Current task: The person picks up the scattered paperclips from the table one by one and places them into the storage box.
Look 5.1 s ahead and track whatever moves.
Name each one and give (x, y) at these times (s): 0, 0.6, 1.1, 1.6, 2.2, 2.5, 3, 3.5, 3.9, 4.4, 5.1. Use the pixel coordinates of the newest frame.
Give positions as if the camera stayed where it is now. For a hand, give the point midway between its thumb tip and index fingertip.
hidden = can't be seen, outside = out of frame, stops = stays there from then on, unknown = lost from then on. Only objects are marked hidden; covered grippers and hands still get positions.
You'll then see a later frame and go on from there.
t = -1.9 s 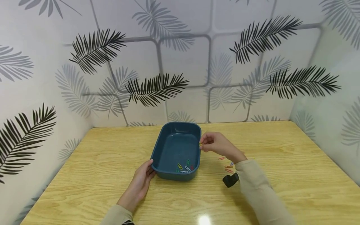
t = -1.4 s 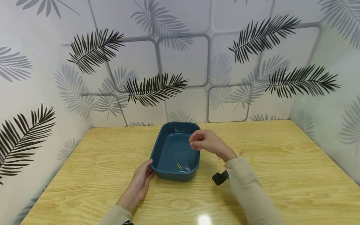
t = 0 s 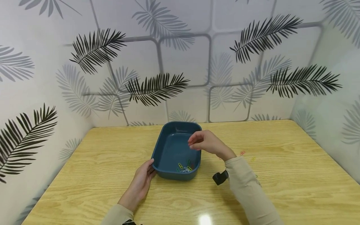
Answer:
green paperclip: (256, 176) (256, 176) (256, 176) (256, 176) hidden hidden hidden (242, 164) (232, 154) (213, 145) (193, 145)
right hand: (190, 143) (201, 143) (218, 153) (230, 162) (246, 169) (244, 168) (238, 164) (234, 155) (227, 145) (211, 139) (194, 140)

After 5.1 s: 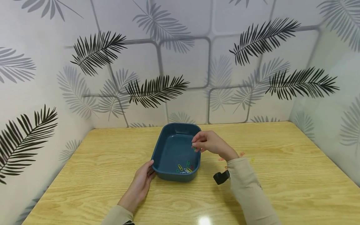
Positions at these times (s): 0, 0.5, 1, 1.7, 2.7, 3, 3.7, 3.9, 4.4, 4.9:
green paperclip: (193, 147) (193, 146) (185, 165) stops
yellow paperclip: (252, 161) (252, 161) (252, 161) (252, 161) (252, 161) (252, 161) (250, 159) (250, 158) (248, 157) (238, 148)
right hand: (193, 141) (193, 142) (193, 142) (200, 141) (243, 151) (246, 155) (246, 157) (246, 157) (244, 155) (233, 146)

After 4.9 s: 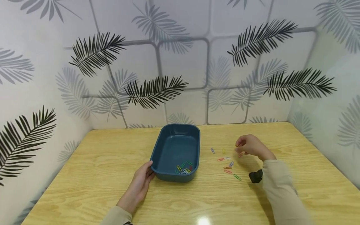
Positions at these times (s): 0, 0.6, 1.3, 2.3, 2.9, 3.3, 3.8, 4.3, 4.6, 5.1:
yellow paperclip: (236, 148) (213, 147) (192, 150) (186, 153) (177, 171) stops
right hand: (232, 146) (212, 144) (191, 148) (187, 149) (186, 151) (193, 150) (214, 153) (230, 166) (232, 169) (235, 168)

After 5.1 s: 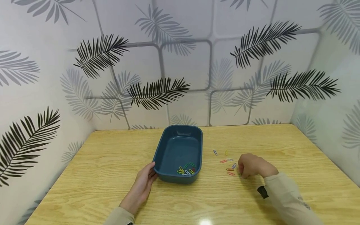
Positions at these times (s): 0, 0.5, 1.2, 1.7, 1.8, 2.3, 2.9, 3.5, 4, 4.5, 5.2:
green paperclip: (240, 177) (240, 175) (234, 162) (217, 149) (213, 148) (197, 145) (186, 146) (185, 150) (186, 167) stops
right hand: (238, 170) (238, 170) (231, 157) (214, 146) (210, 144) (196, 137) (187, 143) (185, 146) (183, 147) (183, 148) (209, 151)

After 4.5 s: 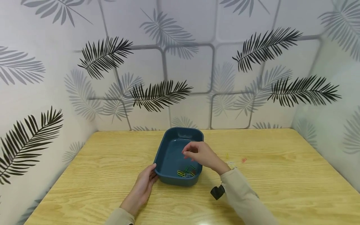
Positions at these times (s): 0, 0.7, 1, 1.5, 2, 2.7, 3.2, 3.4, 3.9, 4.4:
pink paperclip: (231, 177) (231, 177) (231, 177) (231, 177) (231, 177) (231, 174) (232, 173) (232, 172) (229, 162) (219, 152)
right hand: (184, 150) (210, 153) (218, 156) (225, 165) (226, 170) (227, 169) (227, 166) (228, 165) (226, 158) (216, 146)

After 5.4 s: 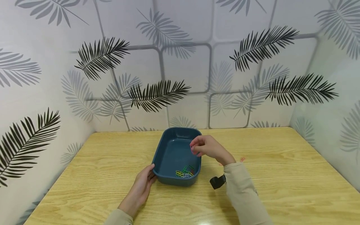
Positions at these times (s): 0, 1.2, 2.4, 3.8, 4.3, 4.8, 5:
pink paperclip: (192, 149) (181, 163) stops
red paperclip: (229, 175) (229, 175) (229, 175) (224, 171) (214, 152) (191, 148) (186, 152)
right hand: (192, 145) (190, 148) (223, 168) (223, 166) (212, 147) (191, 145) (187, 147)

